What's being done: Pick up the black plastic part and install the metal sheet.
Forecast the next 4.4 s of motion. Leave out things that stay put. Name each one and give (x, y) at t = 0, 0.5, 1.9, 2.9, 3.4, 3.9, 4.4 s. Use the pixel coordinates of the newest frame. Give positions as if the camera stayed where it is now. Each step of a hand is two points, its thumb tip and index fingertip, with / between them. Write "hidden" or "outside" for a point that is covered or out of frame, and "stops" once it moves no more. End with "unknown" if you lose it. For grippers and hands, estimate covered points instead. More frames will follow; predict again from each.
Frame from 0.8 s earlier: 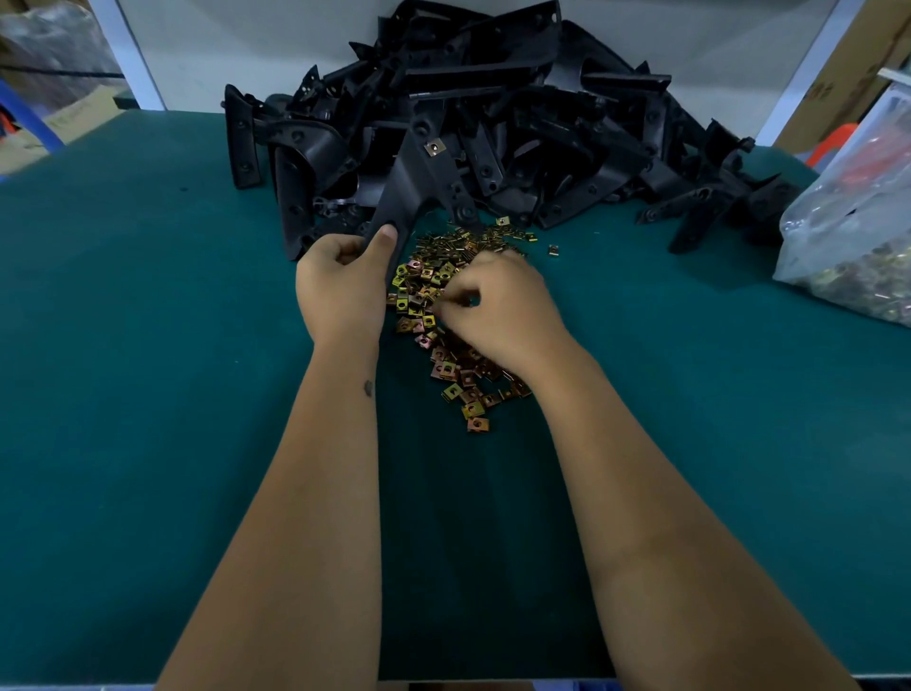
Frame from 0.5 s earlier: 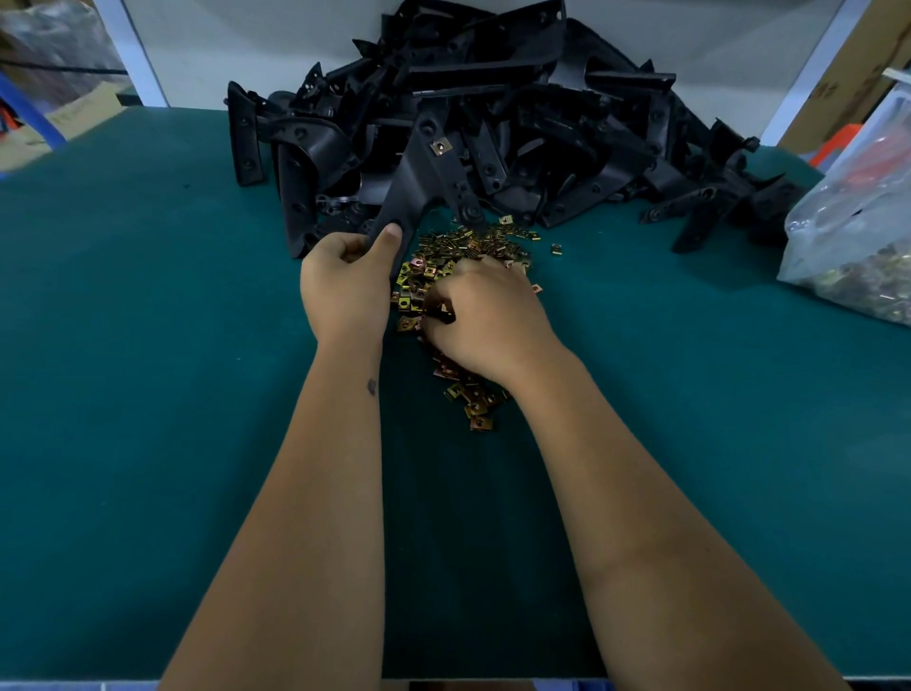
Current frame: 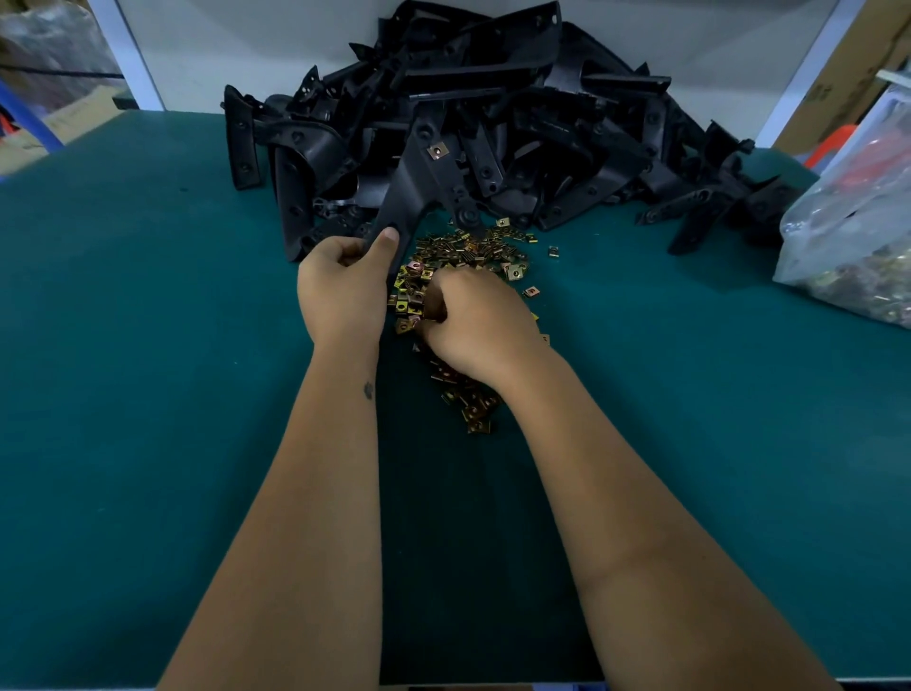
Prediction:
black plastic bracket: (421, 180) (452, 191) (456, 192) (466, 195) stops
small brass metal clip: hidden (529, 223) (510, 212) (532, 218) (531, 221) (525, 226) (515, 222)
left hand: (388, 224)/(380, 250) (418, 231)/(410, 255) stops
right hand: (423, 319)/(431, 311) (530, 234)/(535, 217) (533, 216)/(513, 215) (531, 231)/(531, 208) (528, 236)/(535, 221) (530, 233)/(524, 213) (512, 229)/(512, 221)

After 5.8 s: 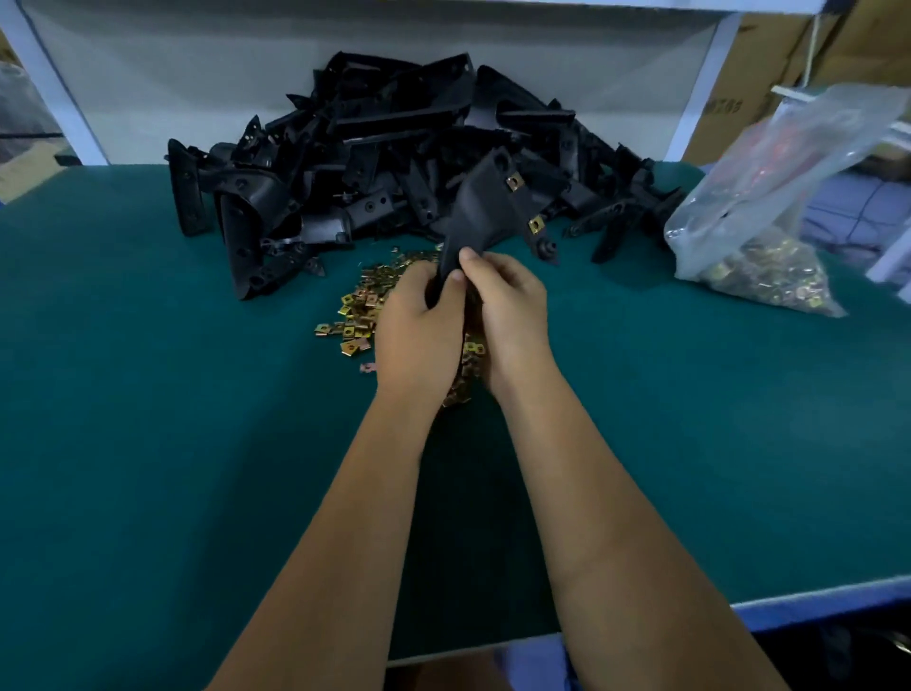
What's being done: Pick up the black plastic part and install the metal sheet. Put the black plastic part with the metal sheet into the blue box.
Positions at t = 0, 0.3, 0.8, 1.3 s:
black plastic bracket: (484, 211) (732, 281) outside outside
small brass metal clip: (537, 224) (815, 308) outside outside
left hand: (454, 270)/(454, 303) (683, 354)/(688, 384) outside outside
right hand: (459, 259)/(459, 268) (686, 327)/(712, 369) outside outside

